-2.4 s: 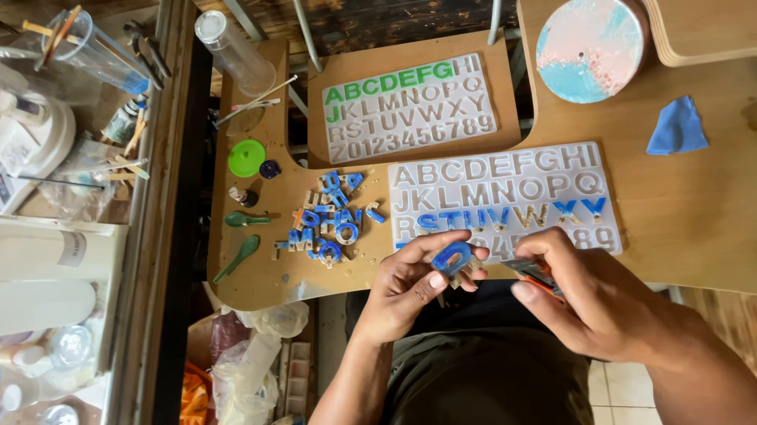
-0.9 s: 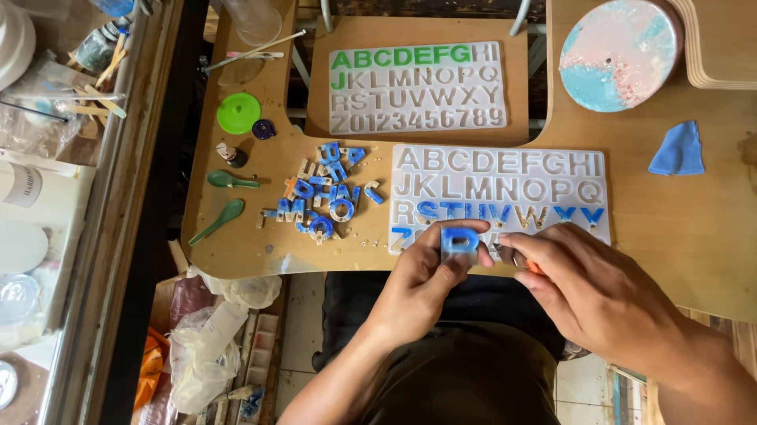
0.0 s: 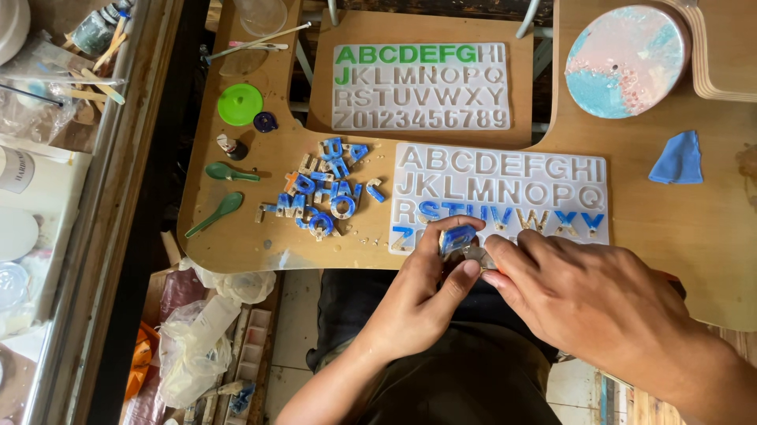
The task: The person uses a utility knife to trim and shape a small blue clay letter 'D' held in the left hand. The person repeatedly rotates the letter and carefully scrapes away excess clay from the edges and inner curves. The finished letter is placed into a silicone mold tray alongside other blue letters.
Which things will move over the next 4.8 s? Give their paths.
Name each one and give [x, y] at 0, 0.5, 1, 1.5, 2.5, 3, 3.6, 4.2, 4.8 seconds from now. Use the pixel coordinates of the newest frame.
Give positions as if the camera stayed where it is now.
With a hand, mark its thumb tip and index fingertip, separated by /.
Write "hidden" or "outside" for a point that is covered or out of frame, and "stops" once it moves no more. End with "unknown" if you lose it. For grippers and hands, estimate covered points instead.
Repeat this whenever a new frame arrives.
blue and gold resin letter R: [457, 240] [458, 246] [456, 246] [456, 248] [453, 249] [455, 244] [456, 247] [466, 259] [474, 259]
orange and black utility knife: [494, 269] [498, 271] [489, 263] [514, 269] [534, 269] [522, 271] [532, 266] [522, 267] [532, 267]
left hand: [474, 263]/[479, 227] [475, 270]/[472, 228] [473, 269]/[467, 235] [476, 271]/[482, 248] [460, 262]/[483, 251] [460, 257]/[482, 240] [461, 252]/[482, 254] [462, 281]/[467, 248] [474, 268]/[472, 266]
right hand: [495, 275]/[503, 248] [498, 283]/[506, 263] [495, 270]/[504, 243] [516, 277]/[528, 240] [522, 278]/[527, 246] [516, 281]/[510, 253] [509, 280]/[507, 245] [492, 269]/[499, 262] [500, 267]/[503, 268]

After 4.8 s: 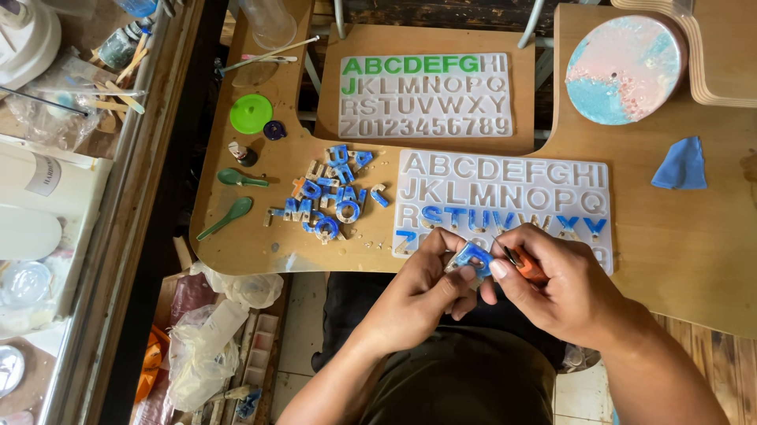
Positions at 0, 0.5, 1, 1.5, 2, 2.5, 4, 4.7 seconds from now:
blue and gold resin letter R: [471, 260] [475, 261] [478, 263] [486, 270] [492, 286] [479, 279] [457, 283] [469, 295]
orange and black utility knife: [526, 267] [527, 270] [532, 271] [542, 276] [546, 284] [530, 287] [519, 289] [486, 304]
left hand: [471, 268]/[468, 266] [477, 278]/[485, 270] [477, 282]/[470, 260] [482, 290]/[481, 275] [471, 302]/[484, 291] [476, 312]/[491, 261] [473, 312]/[467, 266] [476, 294]/[473, 280]
right hand: [496, 268]/[499, 269] [501, 272]/[504, 276] [503, 271]/[508, 280] [515, 277]/[516, 278] [523, 288]/[519, 285] [536, 300]/[518, 294] [529, 303]/[499, 290] [493, 317]/[508, 313]

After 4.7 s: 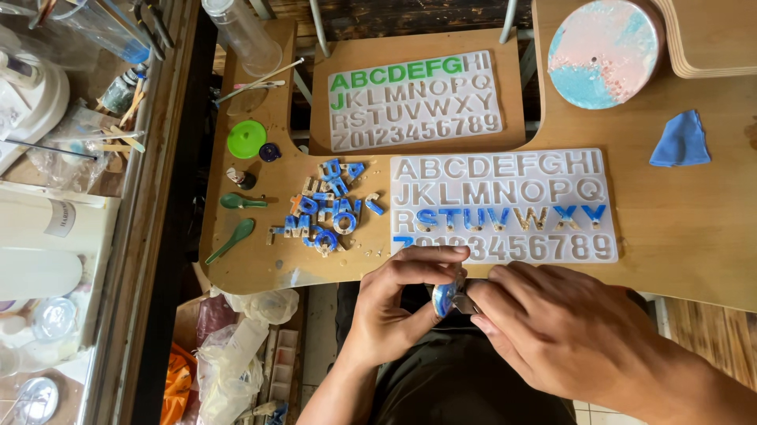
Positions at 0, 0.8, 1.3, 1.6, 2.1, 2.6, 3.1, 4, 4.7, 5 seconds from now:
blue and gold resin letter R: [446, 296] [446, 299] [446, 297] [448, 296] [450, 300] [444, 288] [445, 287] [456, 278] [463, 274] [466, 280]
orange and black utility knife: [471, 303] [468, 302] [465, 295] [465, 293] [463, 295] [510, 297] [482, 293] [522, 298] [514, 290] [515, 294]
left hand: [453, 294]/[448, 281] [446, 295]/[450, 280] [445, 291]/[449, 279] [449, 291]/[451, 279] [449, 291]/[454, 282] [458, 294]/[444, 271] [461, 311]/[445, 272] [454, 306]/[459, 258] [460, 282]/[468, 262] [442, 272]/[472, 254]
right hand: [479, 316]/[493, 311] [480, 306]/[497, 305] [489, 302]/[493, 310] [489, 297]/[496, 308] [477, 305]/[488, 306] [492, 309]/[482, 288] [493, 314]/[474, 297] [481, 313]/[474, 256] [484, 289]/[475, 256] [476, 294]/[476, 258]

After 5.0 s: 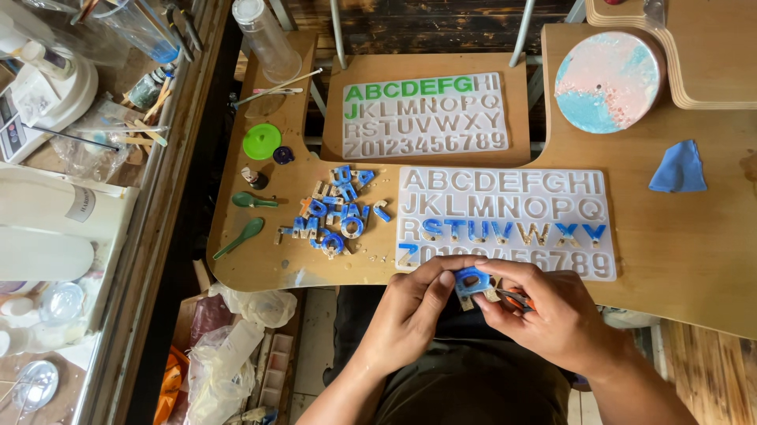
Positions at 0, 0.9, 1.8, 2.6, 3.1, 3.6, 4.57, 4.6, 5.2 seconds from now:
blue and gold resin letter R: [472, 283] [484, 280] [468, 288] [481, 296] [495, 319] [472, 262] [467, 272] stops
orange and black utility knife: [518, 300] [531, 297] [524, 308] [549, 299] [526, 302] [502, 306] [482, 293] [482, 293] [514, 291]
left hand: [451, 273]/[479, 259] [464, 300]/[473, 280] [470, 296]/[463, 295] [473, 302]/[476, 276] [474, 308]/[488, 321] [472, 292]/[464, 274] [484, 310]/[457, 284] [483, 310]/[457, 285] [469, 293]/[457, 280]
right hand: [480, 299]/[482, 264] [489, 295]/[497, 260] [491, 299]/[485, 276] [506, 298]/[508, 278] [515, 300]/[510, 289] [506, 315]/[498, 290] [497, 300]/[492, 286] [497, 299]/[492, 286] [528, 305]/[505, 277]

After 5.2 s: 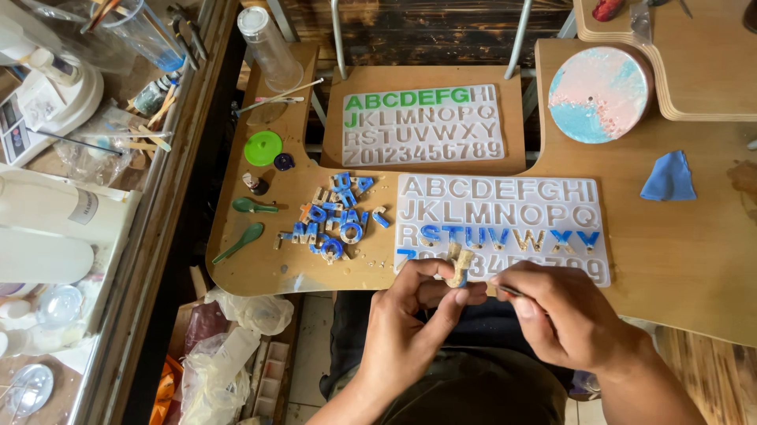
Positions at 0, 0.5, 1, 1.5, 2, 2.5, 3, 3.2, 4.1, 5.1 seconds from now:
blue and gold resin letter R: [460, 268] [472, 279] [477, 284] [483, 287] [488, 285] [487, 282] [488, 308] [488, 309] [489, 315] [475, 299]
orange and black utility knife: [509, 292] [490, 289] [492, 292] [501, 292] [546, 286] [544, 295] [542, 308] [550, 311] [550, 307] [516, 309]
left hand: [465, 293]/[453, 280] [474, 306]/[462, 293] [477, 312]/[464, 299] [484, 315]/[469, 296] [474, 292]/[479, 298] [477, 289]/[477, 277] [475, 305]/[477, 313] [480, 314]/[463, 306] [482, 325]/[460, 307] [468, 294]/[467, 283]
right hand: [522, 304]/[500, 278] [502, 291]/[494, 280] [499, 297]/[501, 292] [498, 300]/[519, 310] [506, 292]/[511, 241] [499, 296]/[503, 267] [501, 310]/[495, 284] [505, 314]/[500, 283] [508, 311]/[519, 290] [473, 337]/[489, 283]

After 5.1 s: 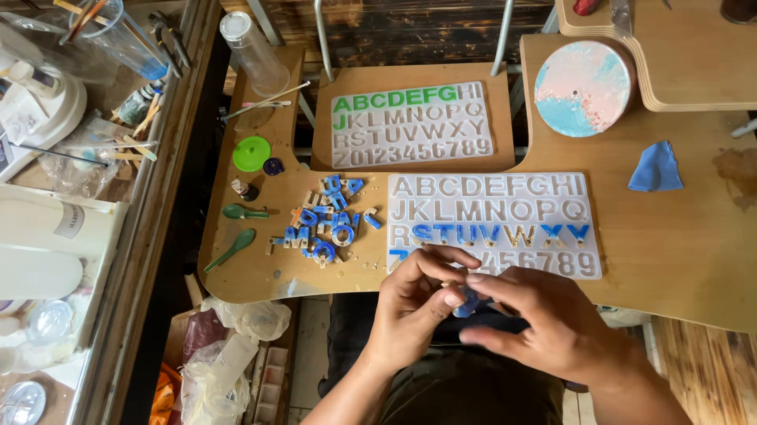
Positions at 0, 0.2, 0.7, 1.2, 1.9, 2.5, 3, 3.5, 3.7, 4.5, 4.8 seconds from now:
blue and gold resin letter R: [465, 299] [470, 291] [450, 244] [448, 244] [448, 245] [437, 243] [452, 260] [457, 268] [459, 267] [451, 272] [466, 268]
orange and black utility knife: [506, 307] [519, 304] [494, 260] [474, 261] [473, 260] [493, 258] [507, 274] [530, 298] [526, 287] [514, 292] [521, 273]
left hand: [457, 295]/[456, 283] [471, 311]/[473, 277] [452, 260]/[463, 238] [459, 279]/[458, 235] [457, 274]/[451, 239] [447, 266]/[448, 238] [439, 257]/[455, 250] [445, 277]/[452, 267] [448, 278]/[454, 266] [441, 277]/[446, 264] [445, 280]/[434, 250]
right hand: [465, 337]/[478, 283] [479, 312]/[488, 275] [499, 272]/[481, 244] [480, 266]/[468, 252] [472, 265]/[468, 250] [495, 262]/[482, 236] [466, 277]/[473, 237] [485, 278]/[486, 276] [489, 277]/[487, 267] [468, 285]/[471, 269] [486, 261]/[478, 254]

